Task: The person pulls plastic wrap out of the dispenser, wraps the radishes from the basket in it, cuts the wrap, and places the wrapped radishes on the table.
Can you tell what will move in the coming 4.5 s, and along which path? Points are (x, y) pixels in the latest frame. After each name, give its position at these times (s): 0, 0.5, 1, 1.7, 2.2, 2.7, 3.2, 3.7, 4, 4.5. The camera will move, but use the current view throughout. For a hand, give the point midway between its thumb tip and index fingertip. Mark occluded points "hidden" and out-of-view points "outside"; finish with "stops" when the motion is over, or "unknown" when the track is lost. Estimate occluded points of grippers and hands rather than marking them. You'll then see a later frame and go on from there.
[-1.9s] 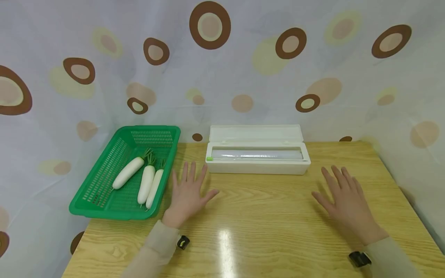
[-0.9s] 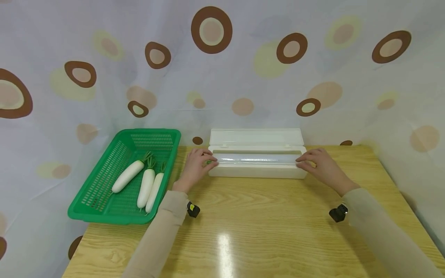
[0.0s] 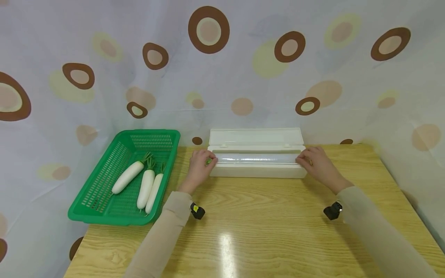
clear plastic wrap: (257, 161) (258, 161) (258, 160) (257, 158) (257, 155) (258, 151) (258, 148) (258, 144) (258, 142) (259, 141)
left hand: (223, 159) (224, 156) (224, 156) (223, 154) (221, 148) (219, 141) (217, 136) (214, 132) (212, 129) (209, 125)
right hand: (299, 161) (300, 156) (300, 158) (300, 156) (303, 150) (306, 144) (309, 136) (313, 130) (315, 126) (321, 122)

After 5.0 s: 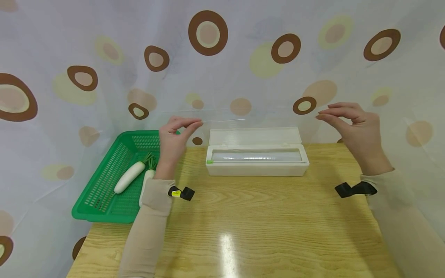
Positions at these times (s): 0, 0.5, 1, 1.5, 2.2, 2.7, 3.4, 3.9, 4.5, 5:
clear plastic wrap: (258, 137) (259, 144) (262, 165) (261, 182) (260, 197) (260, 199) stops
left hand: (206, 122) (203, 136) (206, 174) (206, 199) (214, 229) (219, 238) (220, 238) (219, 241) stops
right hand: (323, 117) (331, 128) (339, 172) (336, 208) (324, 236) (314, 241) (310, 237) (306, 234) stops

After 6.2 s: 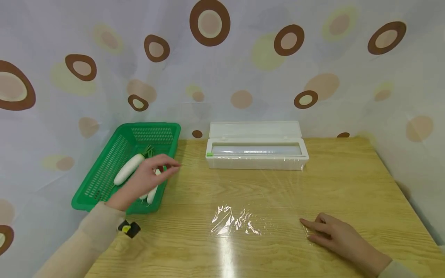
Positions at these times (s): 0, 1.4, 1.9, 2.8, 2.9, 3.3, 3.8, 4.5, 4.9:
white radish with green stem: (129, 168) (130, 169) (131, 164) (173, 149) (185, 152) (228, 176) (257, 210) (260, 216) (259, 214)
left hand: (186, 168) (145, 161) (145, 156) (186, 142) (196, 146) (235, 174) (265, 207) (269, 212) (269, 211)

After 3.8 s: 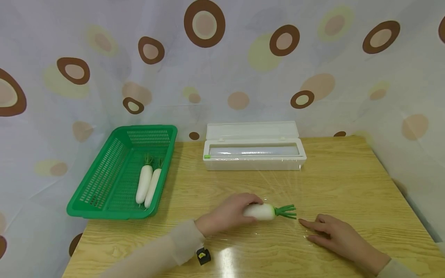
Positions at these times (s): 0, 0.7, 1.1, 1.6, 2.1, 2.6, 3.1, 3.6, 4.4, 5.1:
left hand: (263, 208) (267, 213) (267, 212) (265, 213) (258, 211) (224, 235) (216, 234) (217, 232) (217, 224) (218, 223)
right hand: (305, 225) (305, 226) (305, 226) (305, 226) (309, 228) (312, 241) (311, 236) (308, 234) stops

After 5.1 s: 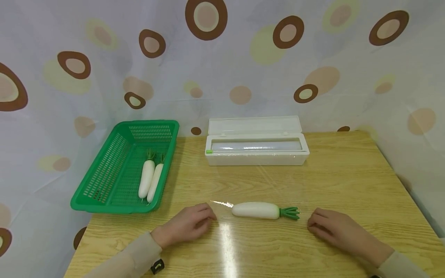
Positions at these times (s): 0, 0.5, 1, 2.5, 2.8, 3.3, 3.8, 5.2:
clear plastic wrap: (259, 188) (259, 187) (259, 185) (259, 186) (259, 186) (259, 186) (258, 185) (257, 177)
white radish with green stem: (257, 210) (257, 208) (257, 204) (256, 205) (256, 206) (256, 206) (256, 205) (256, 191)
left hand: (220, 218) (221, 210) (220, 206) (222, 199) (222, 198) (244, 216) (247, 210) (247, 187)
right hand: (310, 226) (312, 221) (314, 215) (307, 208) (306, 205) (284, 216) (272, 215) (271, 189)

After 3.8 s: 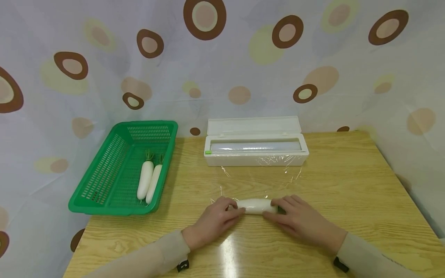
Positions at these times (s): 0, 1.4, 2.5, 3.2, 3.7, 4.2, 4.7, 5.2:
clear plastic wrap: (257, 186) (257, 179) (257, 173) (255, 171) (254, 175) (236, 176) stops
white radish with green stem: (255, 206) (256, 192) (255, 181) (254, 179) (253, 181) (241, 181) stops
left hand: (247, 211) (246, 188) (242, 178) (240, 176) (238, 176) (225, 164) (216, 152) (215, 150)
right hand: (272, 216) (270, 189) (275, 180) (277, 176) (278, 175) (265, 163) (235, 155) (217, 152)

